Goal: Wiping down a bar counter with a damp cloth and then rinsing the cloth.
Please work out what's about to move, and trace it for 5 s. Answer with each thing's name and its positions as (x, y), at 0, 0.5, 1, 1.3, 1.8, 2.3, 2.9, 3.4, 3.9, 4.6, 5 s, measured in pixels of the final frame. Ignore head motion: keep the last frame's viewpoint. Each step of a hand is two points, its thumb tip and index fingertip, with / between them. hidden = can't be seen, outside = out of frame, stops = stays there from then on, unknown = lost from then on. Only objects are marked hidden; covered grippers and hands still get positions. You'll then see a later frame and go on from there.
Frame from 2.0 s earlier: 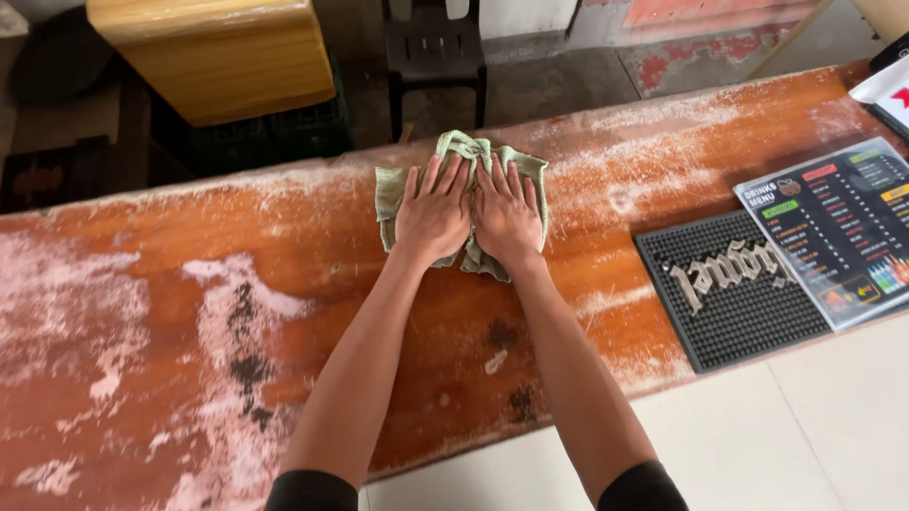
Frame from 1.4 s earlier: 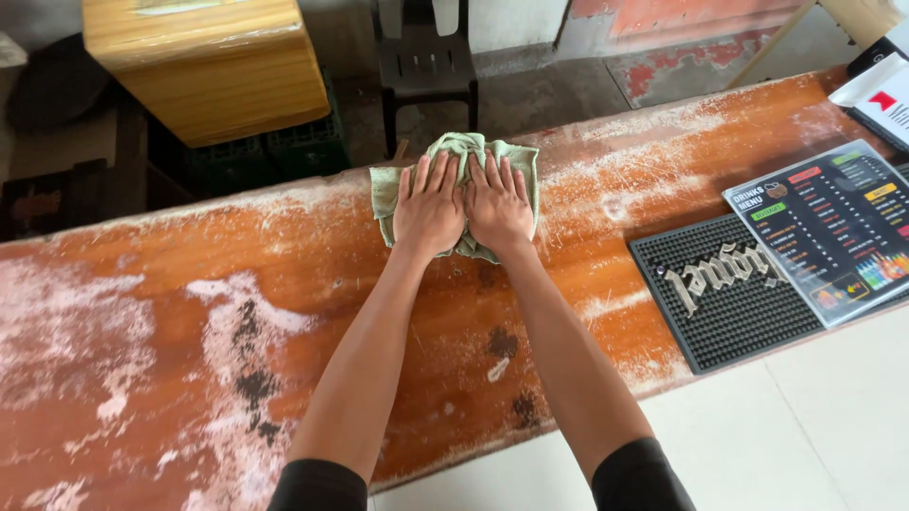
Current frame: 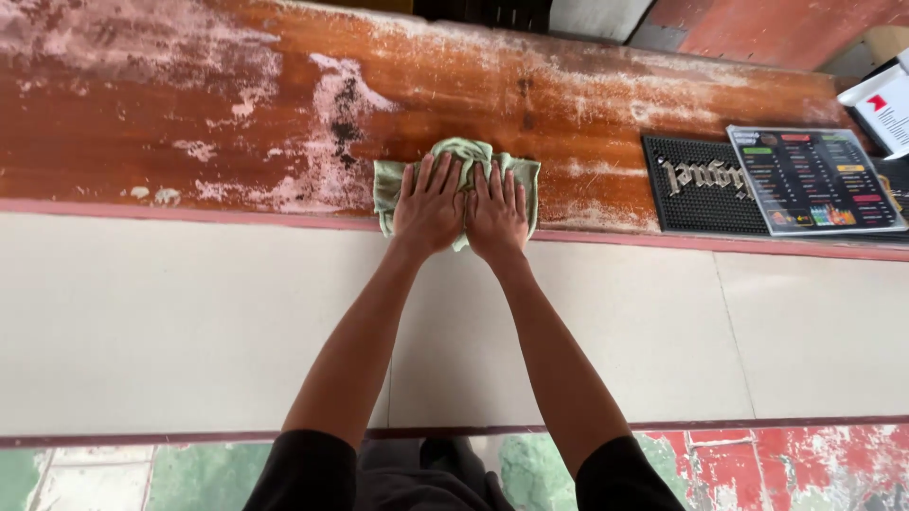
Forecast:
light green cloth: (457, 193) (472, 204) (455, 196) (446, 195) (442, 164) (444, 96) (438, 91) (437, 138) (447, 172) (397, 104) (385, 63)
left hand: (461, 196)/(454, 164) (470, 197)/(471, 168) (449, 201)/(451, 170) (445, 196)/(446, 165) (441, 157)/(444, 128) (445, 83)/(447, 62) (437, 84)/(435, 59) (434, 135)/(434, 104) (443, 175)/(444, 142) (394, 98)/(396, 68) (382, 50)/(384, 25)
right hand: (470, 195)/(480, 166) (477, 198)/(495, 169) (461, 197)/(477, 167) (454, 193)/(466, 162) (450, 155)/(462, 127) (452, 86)/(462, 62) (445, 82)/(457, 58) (444, 132)/(459, 104) (452, 169)/(470, 139) (403, 92)/(412, 63) (391, 48)/(402, 24)

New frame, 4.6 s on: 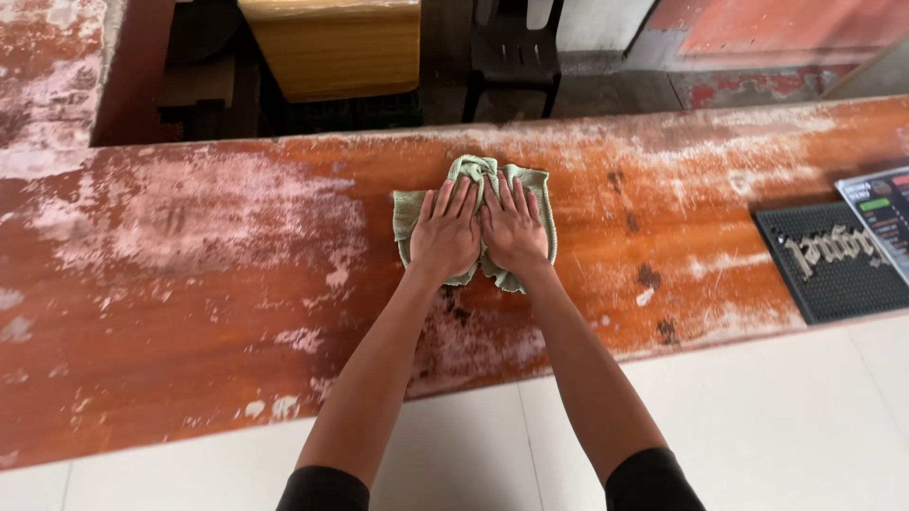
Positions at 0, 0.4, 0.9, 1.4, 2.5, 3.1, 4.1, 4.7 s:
light green cloth: (476, 221) (457, 178) (451, 166) (450, 197) (503, 241) (476, 209) (452, 211) (456, 213)
left hand: (476, 218)/(472, 185) (457, 169)/(453, 140) (450, 160)/(440, 129) (451, 194)/(436, 160) (507, 232)/(497, 197) (481, 193)/(468, 162) (453, 203)/(441, 173) (458, 205)/(444, 174)
right hand: (483, 210)/(488, 177) (465, 164)/(471, 135) (460, 156)/(470, 127) (460, 188)/(469, 155) (514, 229)/(514, 193) (483, 191)/(483, 161) (457, 198)/(464, 166) (458, 200)/(459, 167)

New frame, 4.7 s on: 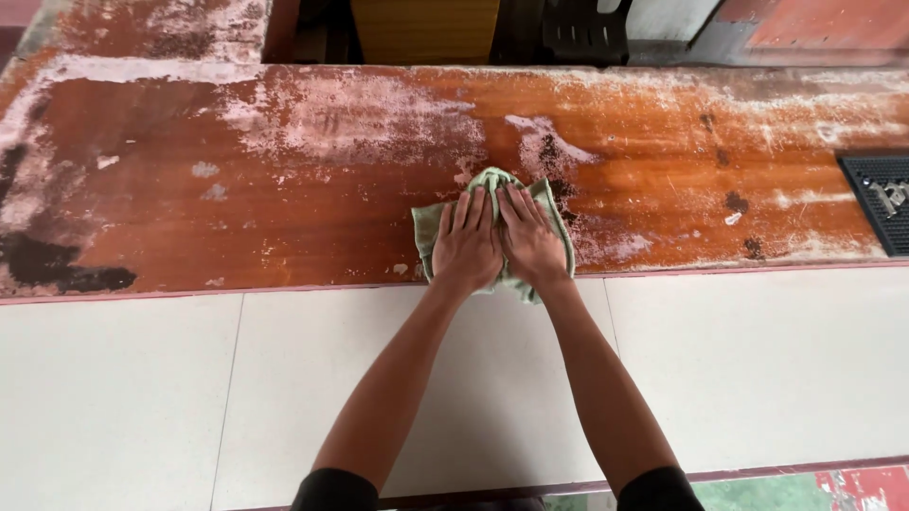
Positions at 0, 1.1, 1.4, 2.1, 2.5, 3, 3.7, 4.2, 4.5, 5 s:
light green cloth: (493, 234) (462, 210) (460, 215) (494, 229) (492, 240) (469, 235) (476, 219) (469, 215) (476, 227) (460, 270)
left hand: (496, 226)/(485, 194) (466, 198)/(457, 166) (465, 205)/(455, 173) (499, 223)/(491, 190) (492, 238)/(486, 205) (470, 226)/(465, 192) (478, 199)/(473, 168) (470, 209)/(465, 177) (477, 220)/(473, 188) (463, 268)/(459, 231)
right hand: (497, 222)/(502, 187) (469, 199)/(471, 167) (467, 204)/(471, 173) (505, 222)/(508, 189) (495, 230)/(505, 196) (480, 226)/(486, 187) (487, 202)/(493, 167) (477, 208)/(489, 176) (487, 219)/(496, 186) (472, 264)/(482, 228)

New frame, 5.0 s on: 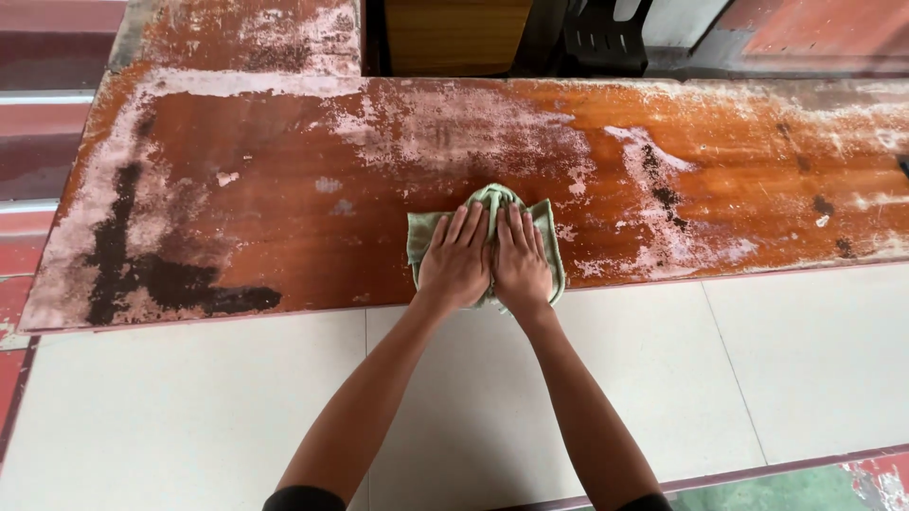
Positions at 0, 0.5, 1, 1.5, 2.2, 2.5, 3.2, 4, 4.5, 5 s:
light green cloth: (487, 247) (490, 223) (490, 169) (488, 170) (476, 222) (471, 252) (485, 182) (489, 149) (487, 185) (495, 269)
left hand: (491, 244)/(485, 210) (491, 216)/(486, 183) (493, 153)/(492, 127) (492, 155)/(489, 129) (482, 212)/(472, 178) (471, 246)/(459, 211) (489, 170)/(474, 138) (493, 137)/(478, 112) (492, 176)/(478, 147) (502, 270)/(489, 240)
right hand: (498, 240)/(507, 207) (499, 212)/(504, 177) (501, 153)/(508, 125) (501, 161)/(511, 127) (488, 209)/(499, 176) (478, 240)/(488, 201) (503, 170)/(490, 139) (497, 138)/(492, 115) (495, 170)/(493, 147) (512, 265)/(504, 237)

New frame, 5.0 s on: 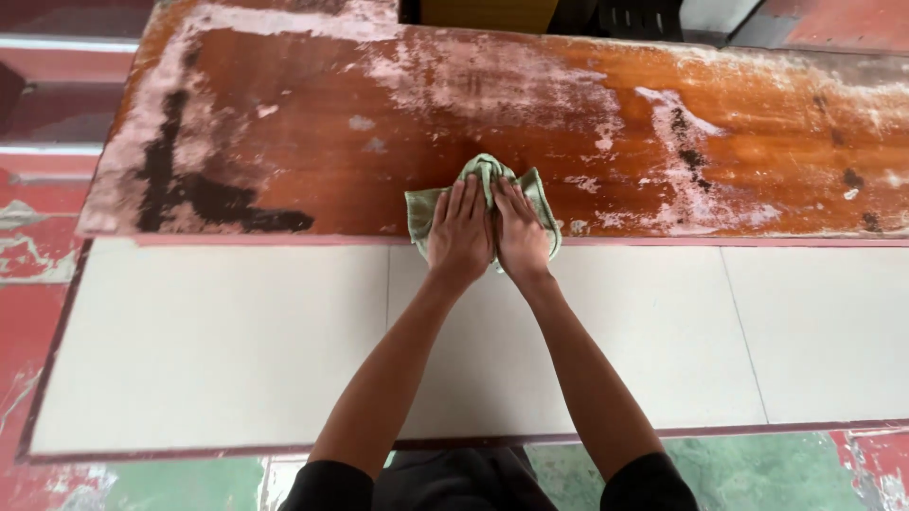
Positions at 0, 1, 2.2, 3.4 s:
light green cloth: (483, 213) outside outside hidden
left hand: (489, 214)/(479, 183) outside outside outside
right hand: (500, 210)/(495, 181) outside outside outside

